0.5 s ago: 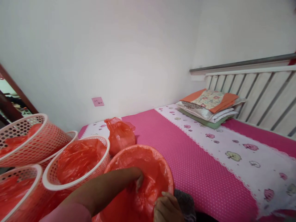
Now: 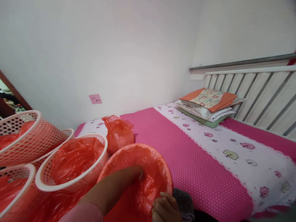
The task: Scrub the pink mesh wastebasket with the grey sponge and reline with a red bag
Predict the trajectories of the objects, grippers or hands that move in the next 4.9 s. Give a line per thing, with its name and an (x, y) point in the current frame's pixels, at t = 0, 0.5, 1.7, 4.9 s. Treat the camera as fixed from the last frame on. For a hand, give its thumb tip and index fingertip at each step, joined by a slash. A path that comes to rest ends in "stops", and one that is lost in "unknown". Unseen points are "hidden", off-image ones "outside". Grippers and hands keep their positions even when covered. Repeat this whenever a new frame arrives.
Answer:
pink mesh wastebasket: (135, 186) (135, 185) (133, 198) (147, 215)
red plastic bag: (143, 187) (142, 188) (134, 198) (138, 205)
right hand: (157, 207)/(153, 220) (161, 206)/(155, 220) outside/(154, 221) unknown

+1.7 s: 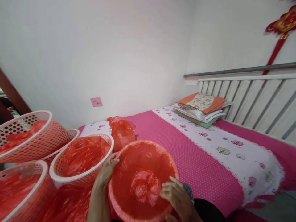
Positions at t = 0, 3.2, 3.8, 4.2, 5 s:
pink mesh wastebasket: (144, 182) (156, 194) (156, 190) (154, 186) (151, 185)
red plastic bag: (144, 182) (149, 187) (152, 187) (151, 185) (149, 184)
left hand: (124, 158)/(125, 153) (133, 160)/(136, 148) (132, 159)/(136, 147) (132, 158)/(133, 147) (124, 155)/(124, 149)

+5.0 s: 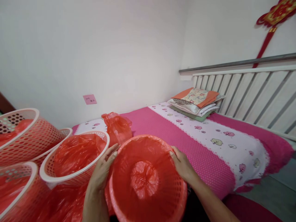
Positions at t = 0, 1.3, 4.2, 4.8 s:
pink mesh wastebasket: (148, 179) (146, 182) hidden (142, 161)
red plastic bag: (147, 178) (145, 180) hidden (137, 160)
left hand: (119, 151)/(120, 145) (122, 154)/(124, 149) unknown
right hand: (170, 151)/(166, 149) (159, 146)/(160, 143) (187, 156)/(183, 157) (154, 173)/(156, 178)

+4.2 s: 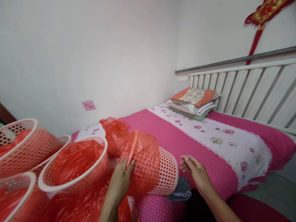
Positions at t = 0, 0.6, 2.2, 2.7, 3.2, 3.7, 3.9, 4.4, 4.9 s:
pink mesh wastebasket: hidden (139, 166) (136, 171) (130, 173) (134, 163) (135, 164) stops
red plastic bag: hidden (134, 164) (134, 169) (128, 169) (133, 161) (135, 162) stops
right hand: (183, 158)/(180, 159) (151, 177)/(154, 182) unknown

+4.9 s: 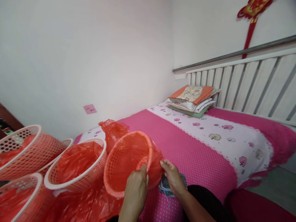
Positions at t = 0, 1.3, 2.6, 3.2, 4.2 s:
pink mesh wastebasket: (133, 164) (131, 164) (126, 168) stops
red plastic bag: (132, 162) (130, 160) (125, 166) stops
left hand: (142, 174)/(145, 170) (146, 155)/(141, 151) (142, 171)/(143, 170) (143, 173)/(144, 171) (141, 173)/(143, 172)
right hand: (161, 161)/(161, 165) (155, 189)/(152, 174) (159, 164)/(158, 168) (158, 160)/(158, 164) (159, 163)/(157, 166)

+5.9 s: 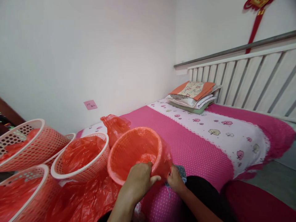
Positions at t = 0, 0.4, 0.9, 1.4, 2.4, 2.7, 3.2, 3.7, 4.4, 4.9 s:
pink mesh wastebasket: (138, 158) (135, 156) (131, 157) (131, 158) (132, 160) (131, 161) (130, 164) (130, 163) (133, 160) (137, 157)
red plastic bag: (137, 155) (134, 154) (129, 156) (129, 155) (131, 158) (130, 159) (130, 161) (130, 161) (132, 159) (134, 155)
left hand: (157, 176)/(152, 171) (163, 143)/(152, 135) (150, 152)/(147, 153) (146, 155)/(142, 160) (151, 164)/(146, 163) (154, 165)/(148, 159) (149, 167)/(150, 170) (150, 166)/(150, 168) (153, 165)/(152, 166) (160, 155)/(155, 155)
right hand: (162, 171)/(160, 163) (160, 172)/(159, 165) (161, 178)/(156, 171) (158, 176)/(155, 171) (158, 156)/(155, 156) (156, 159)/(154, 158) (162, 152)/(157, 156) (163, 151)/(158, 157) (159, 164)/(161, 168) (169, 156)/(163, 162)

